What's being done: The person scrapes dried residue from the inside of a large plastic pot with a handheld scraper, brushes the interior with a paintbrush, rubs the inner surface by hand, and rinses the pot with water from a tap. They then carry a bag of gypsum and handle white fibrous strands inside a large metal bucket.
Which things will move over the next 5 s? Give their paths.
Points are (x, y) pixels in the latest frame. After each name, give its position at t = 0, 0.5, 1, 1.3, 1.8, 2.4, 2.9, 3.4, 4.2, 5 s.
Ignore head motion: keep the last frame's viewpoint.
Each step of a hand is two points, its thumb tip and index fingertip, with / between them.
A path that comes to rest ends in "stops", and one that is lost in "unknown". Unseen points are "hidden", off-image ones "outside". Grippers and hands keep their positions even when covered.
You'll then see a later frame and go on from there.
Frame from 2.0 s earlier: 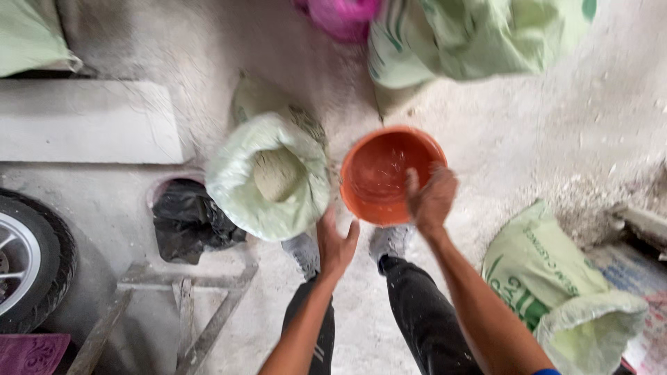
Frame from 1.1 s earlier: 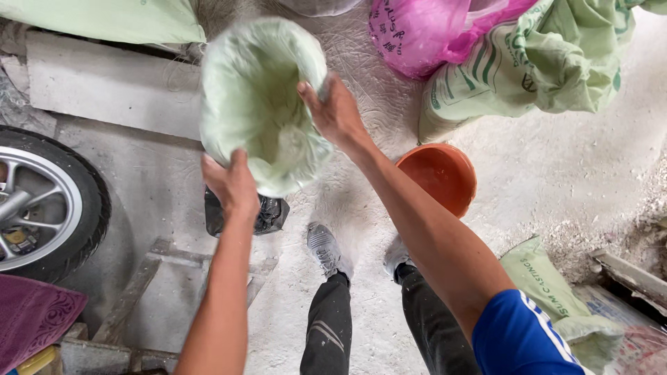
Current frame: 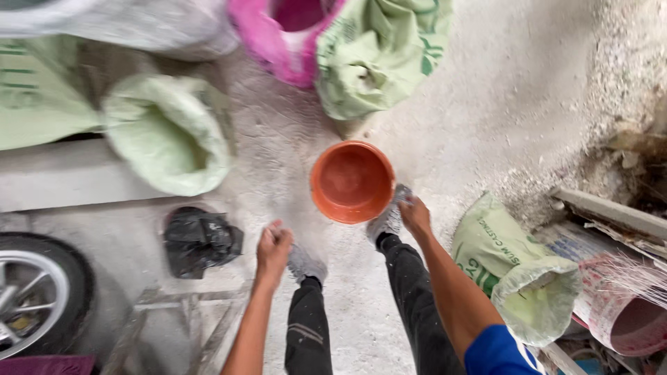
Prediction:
orange plastic pot: (352, 181) (355, 184) (433, 170) (458, 168) (451, 158) stops
open green sack with rolled rim: (169, 131) (169, 131) (169, 131) (169, 131) (169, 131) (98, 143) (69, 167) stops
crumpled green gypsum bag: (381, 54) (381, 54) (381, 54) (381, 54) (381, 54) (381, 54) (381, 54) (382, 55) (338, 189) (252, 218)
left hand: (293, 228)/(284, 217) (326, 179)/(318, 177) (404, 162)/(398, 156) (426, 170)/(410, 155) (212, 160)/(210, 169) (40, 185)/(40, 179) (86, 193)/(65, 185) (368, 67)/(382, 81) (316, 262)/(322, 273) (283, 315)/(296, 322)
right hand: (395, 194)/(404, 189) (386, 182)/(384, 176) (450, 184)/(449, 182) (473, 182)/(472, 176) (495, 183)/(511, 185) (455, 270)/(479, 270) (457, 189)/(463, 188) outside (374, 185)/(378, 175) (214, 223)/(218, 197)

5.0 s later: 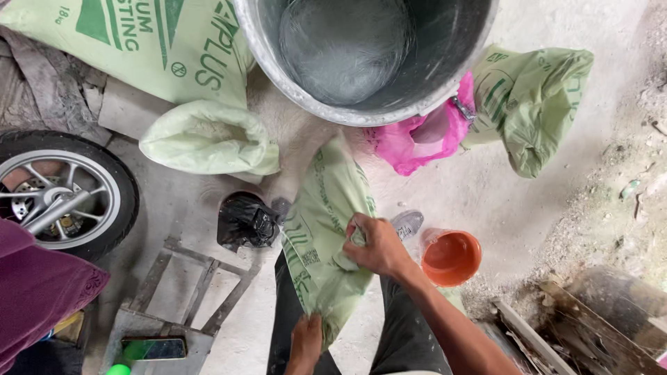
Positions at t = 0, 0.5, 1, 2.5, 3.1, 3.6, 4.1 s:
crumpled green gypsum bag: (328, 237) (298, 192) (299, 183) stops
bunch of white fibrous strands: (344, 47) (344, 47) (344, 47) outside outside outside outside
left hand: (314, 308)/(314, 315) (278, 240)/(283, 255) (293, 129)/(272, 114) (300, 46)/(289, 34) (299, 52)/(290, 39) (292, 50)/(267, 31) (232, 80)/(207, 75)
right hand: (348, 248)/(353, 233) (327, 193)/(330, 182) (369, 83)/(373, 74) (380, 32)/outside (360, 10)/outside (384, 37)/outside outside

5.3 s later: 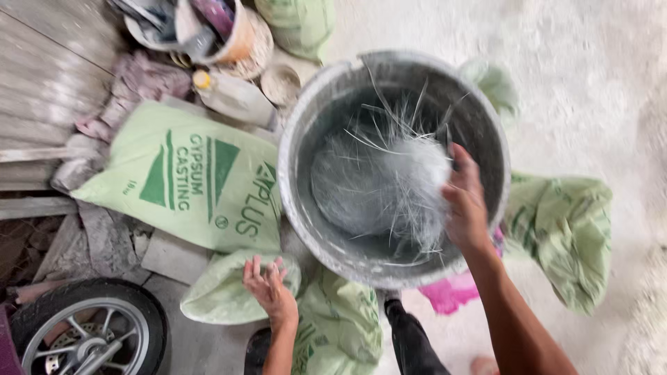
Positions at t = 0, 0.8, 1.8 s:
bunch of white fibrous strands: (404, 182) (381, 170) (361, 180)
left hand: (272, 266)/(252, 260) (292, 226)/(267, 219) (308, 212)/(277, 219)
right hand: (441, 185)/(450, 145) (409, 195)/(407, 192) (334, 225)/(331, 202)

